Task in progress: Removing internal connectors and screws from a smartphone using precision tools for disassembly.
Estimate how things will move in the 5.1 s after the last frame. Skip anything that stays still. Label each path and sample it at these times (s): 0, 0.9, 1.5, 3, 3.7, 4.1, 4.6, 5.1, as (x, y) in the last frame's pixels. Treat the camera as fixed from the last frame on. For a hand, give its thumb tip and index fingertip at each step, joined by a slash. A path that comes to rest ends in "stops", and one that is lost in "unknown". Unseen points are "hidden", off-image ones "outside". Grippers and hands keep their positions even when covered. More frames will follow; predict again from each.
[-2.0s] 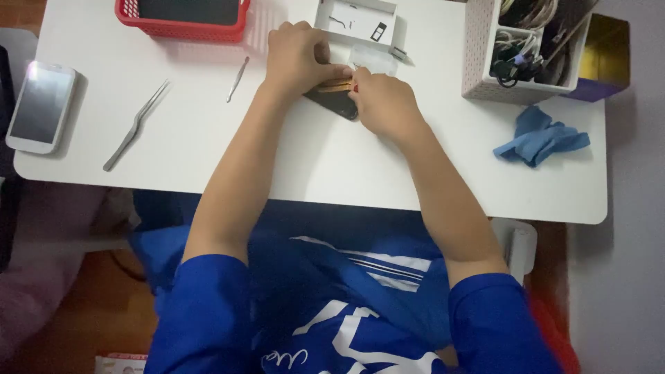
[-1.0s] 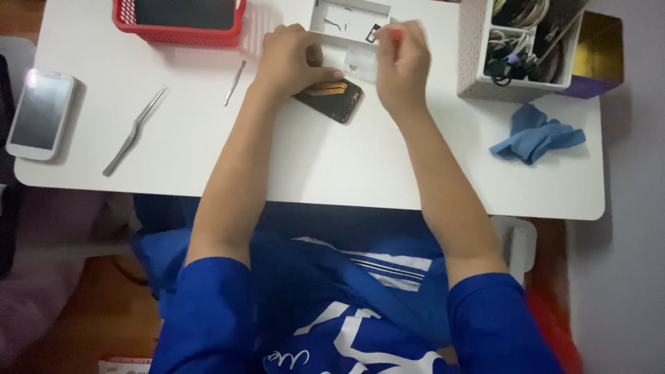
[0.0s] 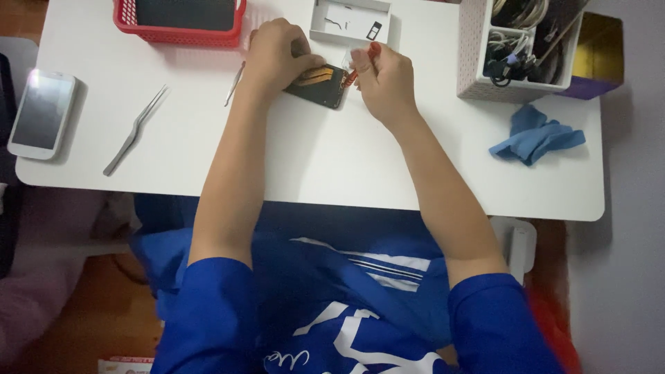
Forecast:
red precision screwdriver: (359, 68) (354, 59) (352, 63) (348, 67) (345, 72) (348, 65) (347, 67) (348, 70)
right hand: (357, 48)/(360, 70) (351, 56)/(361, 14) (350, 57)/(350, 25) (332, 67)/(336, 35) (347, 60)/(341, 32) (339, 60)/(340, 29) (343, 62)/(341, 31) (348, 59)/(342, 29)

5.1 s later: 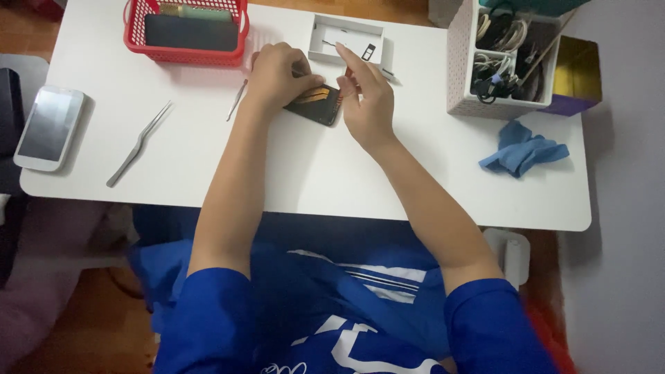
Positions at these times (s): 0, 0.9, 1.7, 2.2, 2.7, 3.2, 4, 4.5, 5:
right hand: (345, 77)/(339, 50) (341, 75)/(344, 50) (340, 77)/(344, 47) (347, 75)/(352, 44) (353, 77)/(348, 48) (338, 80)/(341, 59) stops

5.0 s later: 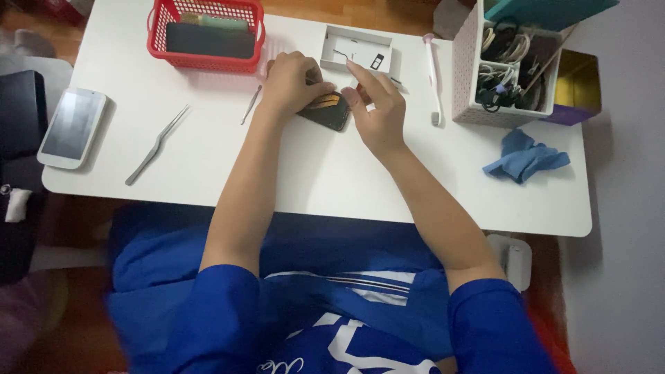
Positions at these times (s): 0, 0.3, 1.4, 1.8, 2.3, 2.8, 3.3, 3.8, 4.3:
red precision screwdriver: (357, 95) (358, 93) (356, 91) (358, 91) (358, 91) (358, 92) (360, 91) (379, 95) (383, 77)
right hand: (346, 87)/(350, 66) (360, 86)/(360, 57) (349, 87)/(349, 65) (360, 83)/(357, 59) (363, 85)/(364, 55) (360, 85)/(365, 55) (362, 83)/(367, 54) (386, 70)/(379, 54) (401, 61)/(407, 58)

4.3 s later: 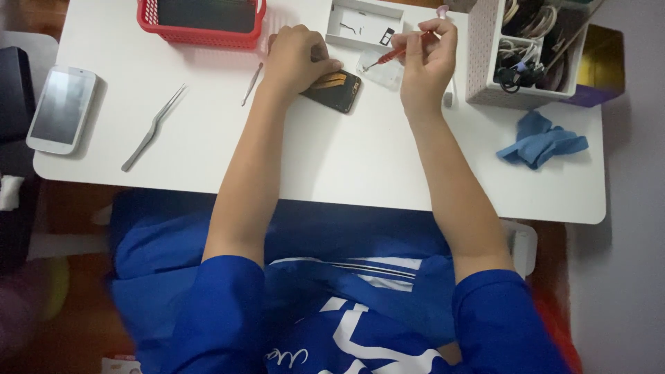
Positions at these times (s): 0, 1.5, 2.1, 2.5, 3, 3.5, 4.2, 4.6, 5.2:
red precision screwdriver: (396, 52) (366, 79) (367, 77) (360, 82) stops
right hand: (416, 33)/(422, 30) (366, 62)/(368, 40) (362, 66)/(362, 52) (345, 79)/(351, 55) (353, 74)/(346, 58) (356, 70)/(353, 52) (359, 69)/(360, 40) (364, 68)/(364, 39) (349, 74)/(355, 50)

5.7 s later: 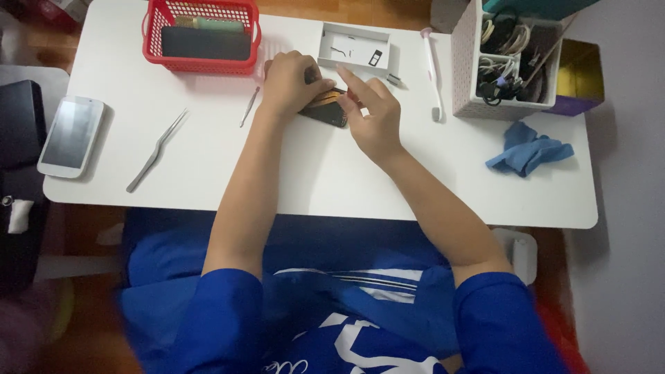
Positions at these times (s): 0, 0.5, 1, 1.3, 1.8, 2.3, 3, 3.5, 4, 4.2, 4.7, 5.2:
right hand: (342, 95)/(342, 71) (349, 93)/(342, 67) (355, 94)/(348, 60) (345, 94)/(341, 71) (350, 93)/(343, 71) (351, 91)/(344, 65) (341, 94)/(343, 81) (347, 90)/(345, 76) (347, 91)/(344, 73) (355, 90)/(345, 68) (349, 90)/(339, 73) (340, 93)/(341, 71)

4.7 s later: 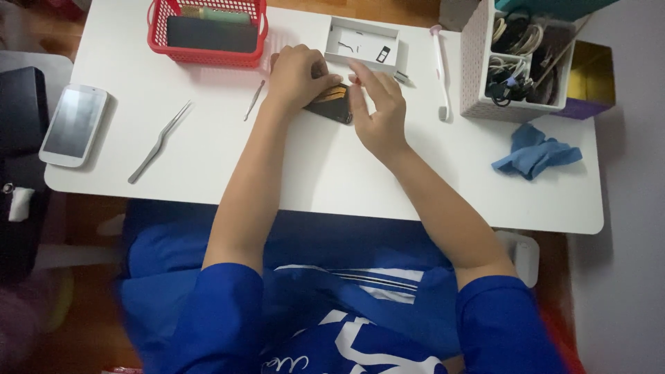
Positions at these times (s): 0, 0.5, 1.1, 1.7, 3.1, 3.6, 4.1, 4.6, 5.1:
red precision screwdriver: (355, 89) (357, 89) (364, 87) (376, 81) (364, 87) (357, 91) (349, 91) (345, 86) (348, 91)
right hand: (357, 84)/(348, 65) (348, 87)/(350, 64) (366, 76)/(366, 53) (383, 63)/(391, 42) (363, 77)/(372, 58) (353, 83)/(359, 65) (332, 95)/(343, 74) (338, 91)/(343, 62) (341, 89)/(341, 66)

